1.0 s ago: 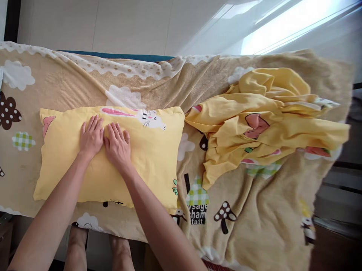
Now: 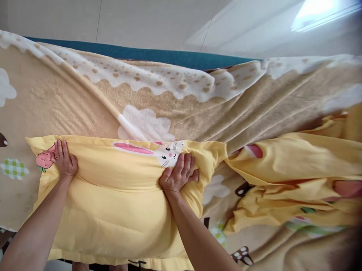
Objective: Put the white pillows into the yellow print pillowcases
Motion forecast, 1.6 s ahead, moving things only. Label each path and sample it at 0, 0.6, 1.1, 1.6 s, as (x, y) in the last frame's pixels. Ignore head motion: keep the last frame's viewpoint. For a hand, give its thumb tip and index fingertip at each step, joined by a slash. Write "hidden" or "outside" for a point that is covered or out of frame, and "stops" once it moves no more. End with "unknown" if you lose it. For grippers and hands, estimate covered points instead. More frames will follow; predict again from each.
pillow in yellow rabbit-print pillowcase: (118, 197) (117, 198) (117, 195) (125, 215)
left hand: (73, 154)/(64, 141) (73, 154)/(63, 141) (73, 150)/(63, 137) (105, 229)/(104, 210)
right hand: (167, 168)/(181, 154) (166, 167)/(181, 154) (170, 166)/(183, 152) (137, 240)/(138, 221)

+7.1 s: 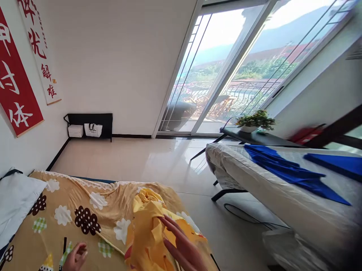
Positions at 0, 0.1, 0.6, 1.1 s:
empty yellow rabbit-print pillowcase: (150, 237) (137, 238) (86, 241) (100, 236)
left hand: (94, 254)/(93, 242) (101, 263)/(100, 236) (64, 225)/(67, 225) (45, 214)/(47, 211)
right hand: (165, 239)/(158, 218) (152, 247)/(146, 222) (101, 249)/(108, 232) (124, 241)/(125, 231)

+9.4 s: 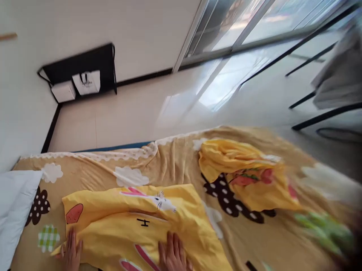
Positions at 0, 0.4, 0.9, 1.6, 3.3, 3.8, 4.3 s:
empty yellow rabbit-print pillowcase: (139, 228) (147, 246) (149, 240) (148, 241) (136, 231) (131, 223) (125, 188)
left hand: (79, 238)/(76, 228) (81, 240)/(75, 225) (81, 242)/(76, 227) (81, 241)/(75, 226) (64, 223)/(64, 220) (76, 199)/(74, 204) (62, 179)/(65, 182)

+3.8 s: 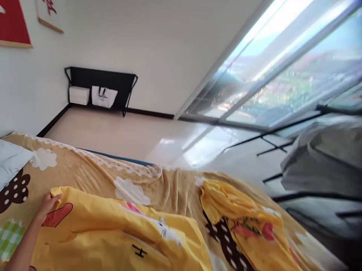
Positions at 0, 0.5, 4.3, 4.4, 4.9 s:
empty yellow rabbit-print pillowcase: (122, 239) (124, 195) (123, 233) stops
left hand: (63, 191)/(58, 196) (57, 161)/(57, 167) (57, 237)/(57, 216) (83, 212)/(86, 195) (76, 170)/(72, 163)

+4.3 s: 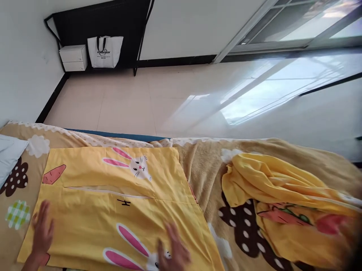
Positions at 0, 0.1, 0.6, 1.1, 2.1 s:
left hand: (55, 216)/(51, 202) (76, 196)/(77, 183) (70, 157)/(67, 150) stops
right hand: (144, 228)/(150, 212) (117, 207)/(117, 191) (165, 165)/(167, 155) (82, 163)/(82, 153) (111, 176)/(112, 165)

